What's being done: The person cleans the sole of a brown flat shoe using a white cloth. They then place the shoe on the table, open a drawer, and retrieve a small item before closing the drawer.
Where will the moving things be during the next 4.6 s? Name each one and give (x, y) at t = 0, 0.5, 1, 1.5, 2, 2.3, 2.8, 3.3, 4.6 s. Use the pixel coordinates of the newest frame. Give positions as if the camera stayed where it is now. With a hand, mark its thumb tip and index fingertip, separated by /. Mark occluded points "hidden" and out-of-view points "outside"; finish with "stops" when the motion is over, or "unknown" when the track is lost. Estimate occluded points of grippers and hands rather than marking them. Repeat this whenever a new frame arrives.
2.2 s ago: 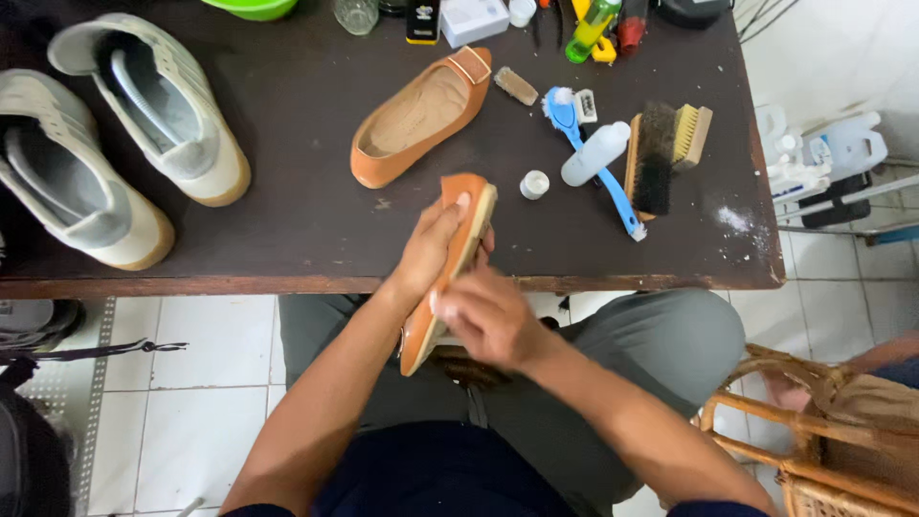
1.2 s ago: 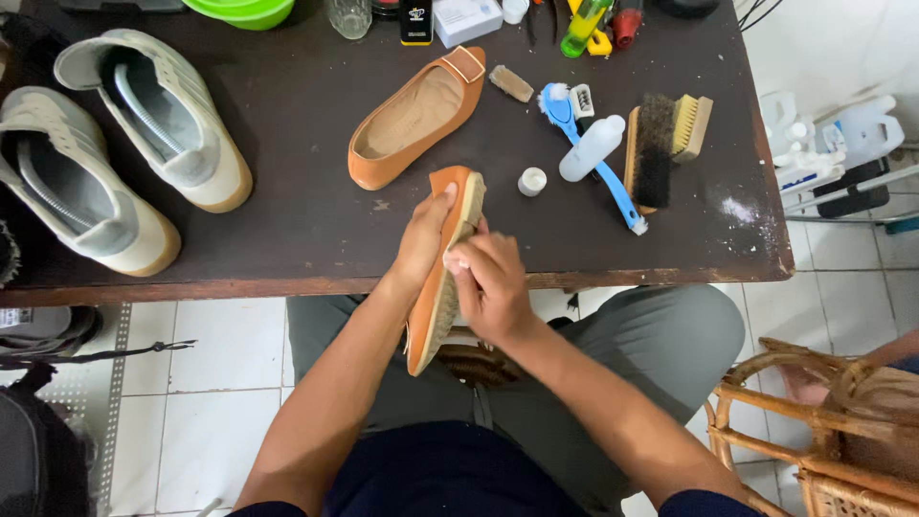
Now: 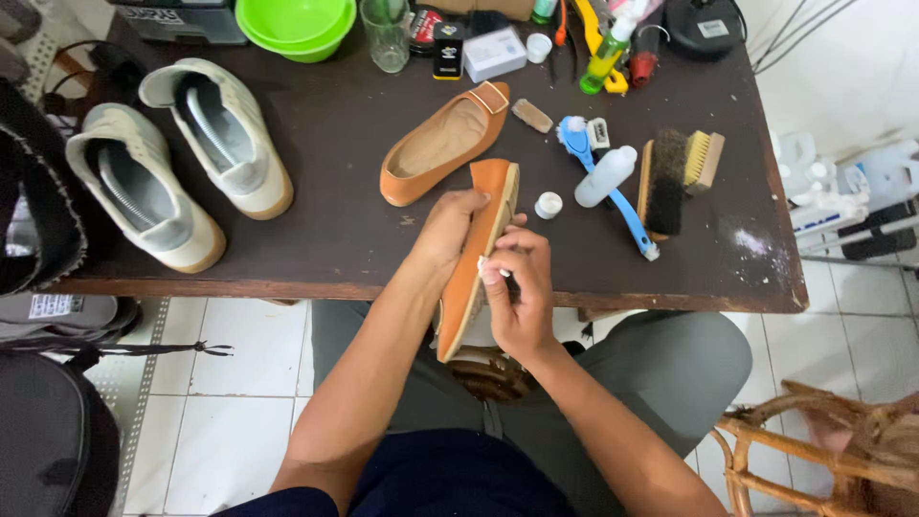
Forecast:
brown flat shoe with buckle: (474, 258) (474, 244) (469, 248) (468, 249) (467, 255) (478, 244) (473, 269) (480, 303) (457, 325)
small white cloth wad: (488, 267) (488, 234) (482, 236) (462, 290) (433, 338) (454, 332) (504, 284) (502, 255) (516, 247)
left hand: (507, 200)/(512, 206) (475, 218)/(484, 189) (472, 285)/(473, 216) (461, 255)/(473, 244) (471, 237)/(486, 252) (464, 261)/(485, 225) (456, 288)/(472, 253) (476, 282)/(483, 238) (479, 282)/(461, 249)
right hand: (492, 273)/(488, 276) (501, 235)/(499, 238) (496, 239)/(494, 239) (474, 290)/(464, 299) (441, 345)/(431, 351) (466, 327)/(458, 342) (514, 285)/(507, 289) (508, 258)/(504, 258) (528, 238)/(520, 246)

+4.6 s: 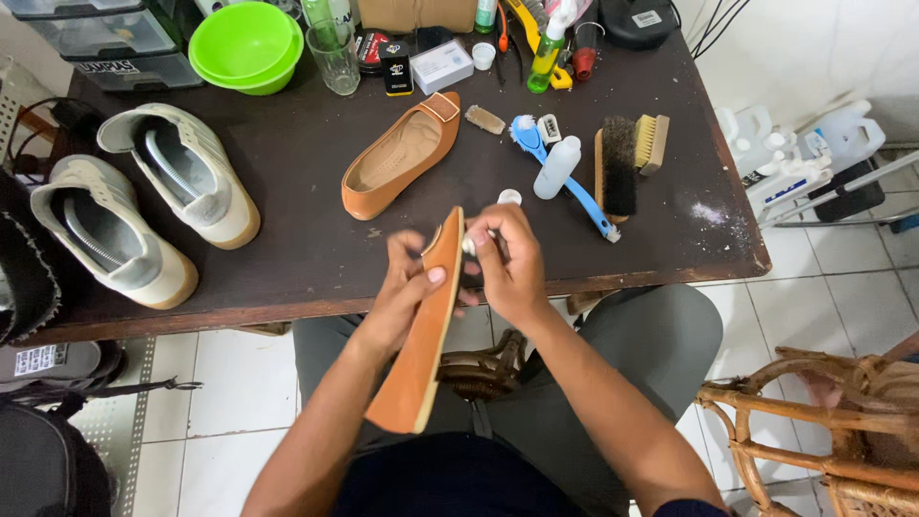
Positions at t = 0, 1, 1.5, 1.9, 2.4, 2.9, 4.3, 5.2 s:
brown flat shoe with buckle: (427, 327) (410, 313) (426, 297) (440, 237) (469, 225) (384, 190) stops
brown flat shoe with buckle: (401, 155) (401, 155) (401, 155) (401, 155) (406, 161) (437, 184) stops
small white cloth wad: (470, 244) (454, 203) (482, 235) hidden hidden hidden hidden (551, 232)
white bottle cap: (510, 198) (510, 198) (510, 198) (510, 198) (510, 198) (510, 198) (510, 198) (565, 150)
left hand: (442, 283)/(423, 254) (433, 269)/(452, 203) (433, 236)/(427, 196) (445, 183)/(410, 174) (393, 207)/(378, 215) (333, 219)/(356, 192) (366, 231)/(360, 206) (572, 185)/(553, 144)
right hand: (480, 234)/(474, 243) (459, 207)/(456, 210) (486, 236)/(481, 240) (459, 261)/(454, 264) (484, 239)/(500, 268) (402, 188)/(402, 171) (531, 248)/(526, 227) (573, 162)/(562, 140)

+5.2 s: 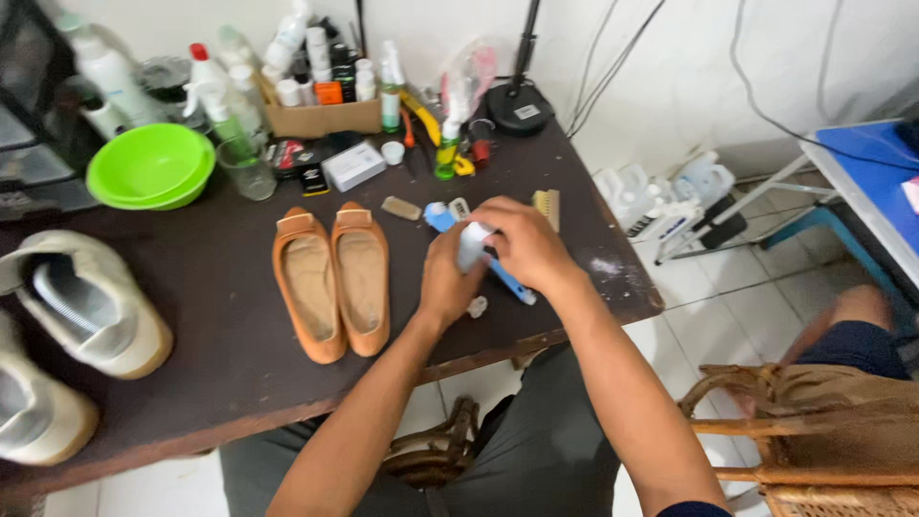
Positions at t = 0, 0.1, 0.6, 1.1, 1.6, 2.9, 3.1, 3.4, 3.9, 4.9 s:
small translucent plastic bottle: (471, 247) (475, 249) (472, 250) (473, 246) (475, 247) (443, 197) (402, 127) (388, 108) stops
white bottle cap: (478, 231) (481, 237) (481, 231) (480, 225) (482, 232) (456, 182) (416, 110) (390, 91) stops
left hand: (490, 262)/(467, 227) (494, 258)/(480, 228) (493, 261)/(479, 232) (491, 259)/(472, 236) (492, 258)/(479, 231) (335, 235)/(321, 237) (216, 222)/(228, 235) (244, 240)/(250, 266) (245, 230)/(248, 265) (238, 229)/(246, 261)
right hand: (486, 243)/(473, 226) (493, 239)/(471, 233) (485, 235)/(468, 245) (453, 235)/(503, 243) (486, 250)/(459, 222) (445, 196)/(448, 170) (407, 132)/(412, 94) (389, 107)/(381, 79) (391, 113)/(385, 88) (363, 150)/(372, 159)

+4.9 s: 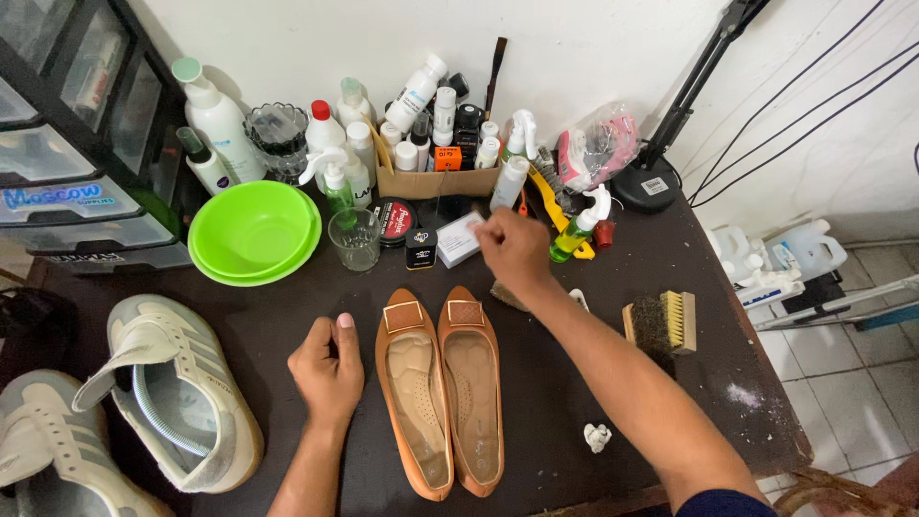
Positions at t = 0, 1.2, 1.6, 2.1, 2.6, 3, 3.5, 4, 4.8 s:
clear plastic drawer with blue Moscow label: (52, 200) (52, 200) (28, 202) outside outside outside outside outside outside
clear plastic drawer of pens and tools: (37, 152) (37, 152) (37, 152) (37, 152) (37, 152) (37, 152) (37, 152) (37, 152) outside
left hand: (337, 324)/(343, 361) outside/(3, 226) outside/(40, 224) outside/(12, 356) outside outside outside/(24, 298) (46, 247)/(100, 262) outside
right hand: (476, 233)/(487, 246) (357, 401)/(383, 401) stops

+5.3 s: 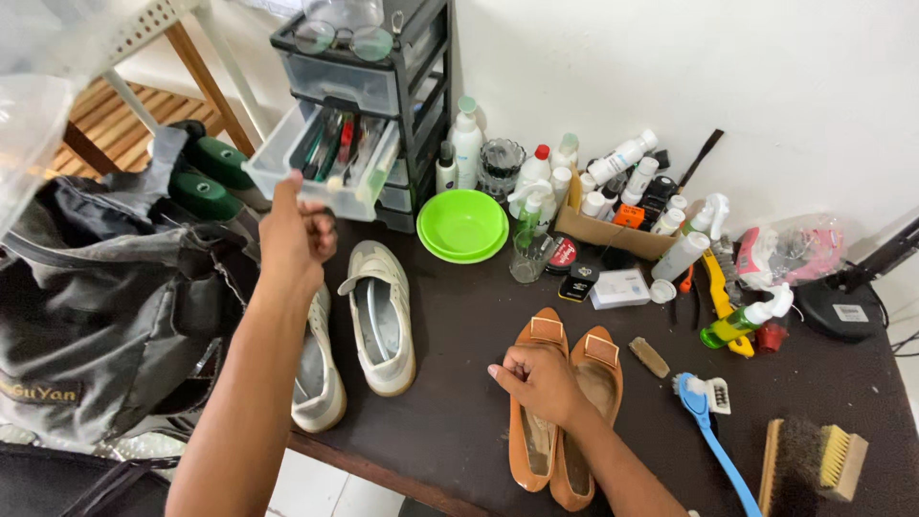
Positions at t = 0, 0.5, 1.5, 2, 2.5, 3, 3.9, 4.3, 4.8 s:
clear plastic drawer of pens and tools: (327, 158) (322, 168) (350, 128) stops
plastic drawer with black-and-white label: (383, 216) (383, 216) (383, 216) (374, 215) (377, 217) (378, 215) (368, 232) (382, 216) hidden
left hand: (295, 182)/(318, 211) (299, 208)/(311, 233) (343, 159)/(339, 160) (345, 196)/(359, 208) (357, 198)/(354, 208) (363, 203)/(358, 214) (352, 245)/(308, 212) (369, 215)/(345, 197) (356, 194)/(370, 220)

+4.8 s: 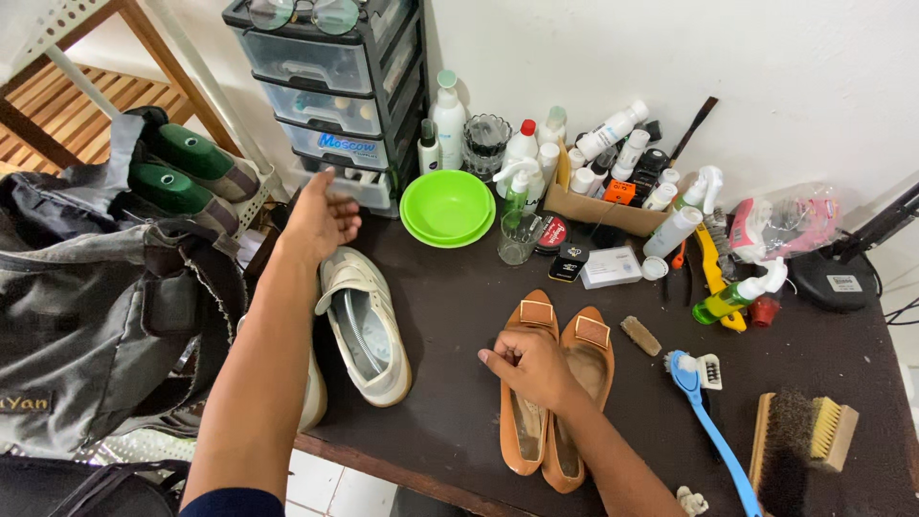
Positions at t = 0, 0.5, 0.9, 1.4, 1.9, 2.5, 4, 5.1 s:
clear plastic drawer with blue Moscow label: (336, 146) (336, 146) (336, 146) (336, 146) (339, 145) (318, 171) (318, 162) (342, 146)
clear plastic drawer with yellow sponge: (349, 185) (323, 211) (319, 213) (331, 210) (344, 224) stops
left hand: (334, 177)/(350, 205) (329, 241)/(309, 278) (318, 246)/(292, 273) (352, 238)/(322, 225) (337, 146)/(349, 160) (314, 192)/(323, 215) (330, 226)/(315, 191) (347, 166)/(340, 173)

